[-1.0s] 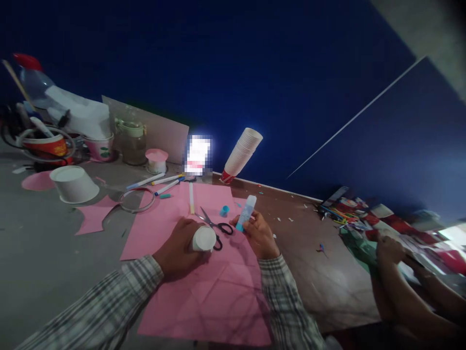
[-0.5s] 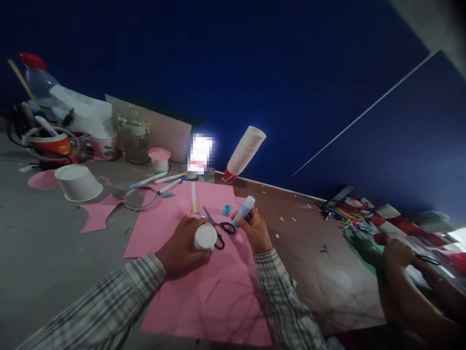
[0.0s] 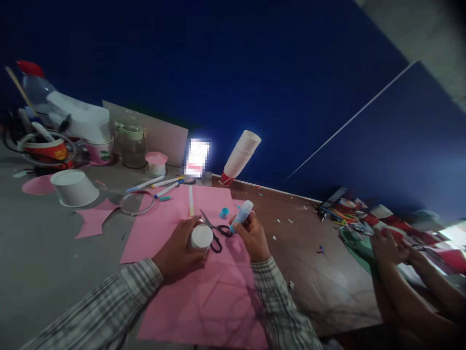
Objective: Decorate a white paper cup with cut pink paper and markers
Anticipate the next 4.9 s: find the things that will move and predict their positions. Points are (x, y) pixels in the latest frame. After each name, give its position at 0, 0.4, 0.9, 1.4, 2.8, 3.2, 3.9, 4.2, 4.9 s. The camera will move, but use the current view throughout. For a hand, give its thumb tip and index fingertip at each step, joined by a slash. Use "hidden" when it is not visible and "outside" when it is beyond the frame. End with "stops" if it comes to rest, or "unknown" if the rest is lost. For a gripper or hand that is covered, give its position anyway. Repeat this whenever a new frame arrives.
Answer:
blue glue stick: (241, 217) (232, 233) (175, 217) (183, 210) (177, 212) (181, 215) stops
blue glue stick cap: (224, 213) (224, 213) (224, 213) (228, 208) (207, 226) (218, 225) (199, 248) (208, 231) (217, 222)
left hand: (204, 253)/(201, 217) (192, 249)/(197, 212) (181, 221)/(188, 213) (186, 214)/(185, 208) (179, 210)/(186, 212) (183, 216)/(188, 214) (180, 212)/(187, 209) stops
right hand: (233, 222)/(237, 217) (224, 247)/(226, 230) (228, 219)/(231, 201) (225, 213)/(222, 209) (194, 225)/(196, 223) (204, 224)/(204, 220) (197, 237)/(194, 239) (197, 229)/(199, 231) (197, 226)/(199, 226)

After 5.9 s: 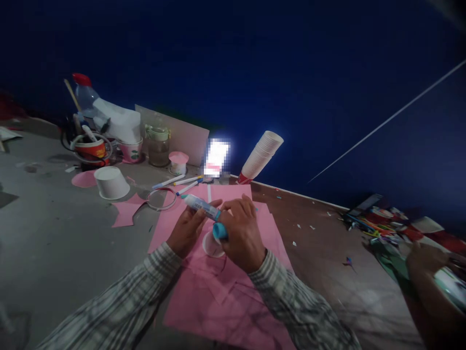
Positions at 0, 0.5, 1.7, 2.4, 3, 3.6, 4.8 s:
blue glue stick: (203, 207) (203, 208) (205, 207) (203, 205) (214, 213) (216, 216) (250, 194)
blue glue stick cap: (219, 231) (219, 231) (234, 217) (213, 230) (233, 213) (223, 216) (240, 185)
left hand: (205, 208)/(205, 204) (205, 207)/(205, 203) (204, 207)/(204, 204) (205, 205)/(205, 203) (212, 217)/(210, 208) (212, 218)/(215, 211) (214, 261)/(219, 217)
right hand: (219, 224)/(216, 222) (219, 225)/(216, 223) (217, 220)/(218, 219) (220, 221)/(216, 220) (237, 213)/(233, 216) (230, 211)/(228, 214) (248, 200)/(251, 199)

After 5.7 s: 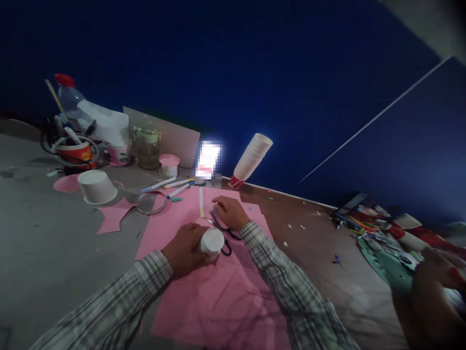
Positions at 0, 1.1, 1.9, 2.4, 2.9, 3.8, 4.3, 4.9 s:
white marker with green end: (202, 200) (228, 195) (189, 220) (177, 220) (150, 180) (211, 228) (261, 211) (247, 211)
yellow-green marker cap: (202, 214) hidden hidden (192, 263) (178, 327) (228, 238) (239, 217) (239, 217)
left hand: (211, 258)/(215, 238) (208, 249)/(210, 219) (198, 247)/(201, 258) (187, 245)/(183, 259) (162, 191)/(162, 208) (214, 244)/(223, 257) (197, 233)/(203, 209) (207, 255)/(218, 233)
right hand: (216, 205)/(212, 201) (237, 211)/(232, 208) (196, 256)/(195, 279) (190, 269)/(169, 261) (170, 321)/(168, 329) (208, 220)/(203, 223) (274, 205)/(264, 206) (256, 208)/(251, 211)

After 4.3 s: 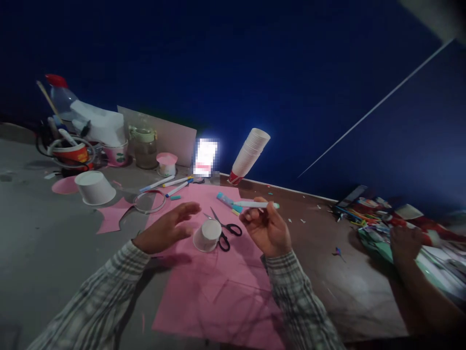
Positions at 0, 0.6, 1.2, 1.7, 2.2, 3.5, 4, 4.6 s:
small white paper cup: (208, 234) (211, 234) (212, 227) (209, 222) hidden (205, 230) stops
white marker with green end: (256, 205) (241, 207) (255, 219) (260, 217) (245, 211) (238, 225) (235, 223) (229, 222)
yellow-green marker cap: (237, 213) (237, 213) (237, 213) (237, 213) hidden (192, 214) (196, 216) (198, 220)
left hand: (195, 230)/(201, 206) (207, 251)/(217, 230) (210, 240)/(216, 217) (211, 235)/(212, 212) unknown
right hand: (271, 200)/(262, 201) (254, 203)/(249, 206) (260, 216)/(259, 217) (259, 212)/(254, 204) (238, 214)/(236, 205) (223, 220)/(222, 204) (232, 214)/(215, 216) (217, 212)/(205, 217)

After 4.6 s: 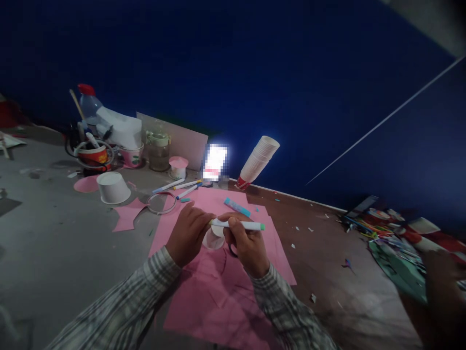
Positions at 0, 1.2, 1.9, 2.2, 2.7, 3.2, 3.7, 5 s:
white marker with green end: (240, 226) (236, 196) (227, 192) (223, 191) (217, 188) stops
yellow-green marker cap: (213, 223) (231, 186) hidden hidden hidden hidden hidden hidden
white marker with blue end: (190, 191) (190, 191) (190, 191) (185, 185) (237, 213) (251, 226) (264, 259) (242, 238)
dark blue marker cap: (178, 197) hidden hidden hidden (248, 246) (223, 235) (228, 254) hidden
left hand: (209, 223)/(217, 218) (176, 202)/(183, 201) (165, 199)/(172, 199) (165, 199)/(171, 200) (189, 207)/(193, 208) (227, 240)/(222, 238) (235, 260)/(229, 261) (209, 246)/(215, 223)
right hand: (231, 215)/(218, 220) (234, 200)/(229, 191) (194, 187)/(192, 190) (193, 180)/(193, 185) (238, 216)/(232, 208) (236, 227)/(239, 231) (244, 256)/(236, 257) (233, 233)/(234, 225)

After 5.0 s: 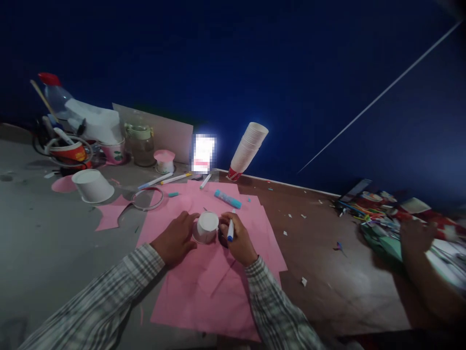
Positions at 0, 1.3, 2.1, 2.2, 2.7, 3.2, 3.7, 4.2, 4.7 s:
white marker with blue end: (231, 229) (231, 228) (232, 229) (238, 230) (248, 244) (232, 259) (224, 263) (239, 252) (233, 252)
left hand: (197, 240)/(203, 217) (215, 249)/(198, 204) (217, 249)/(217, 219) (216, 247)/(215, 218) (214, 245)/(214, 219) stops
right hand: (220, 225)/(222, 217) (222, 224)/(223, 215) (223, 227)/(225, 214) (228, 226)/(230, 211) (243, 244)/(233, 224) (220, 247)/(217, 235) (211, 253)/(207, 241) (227, 243)/(224, 233) (220, 241)/(216, 233)

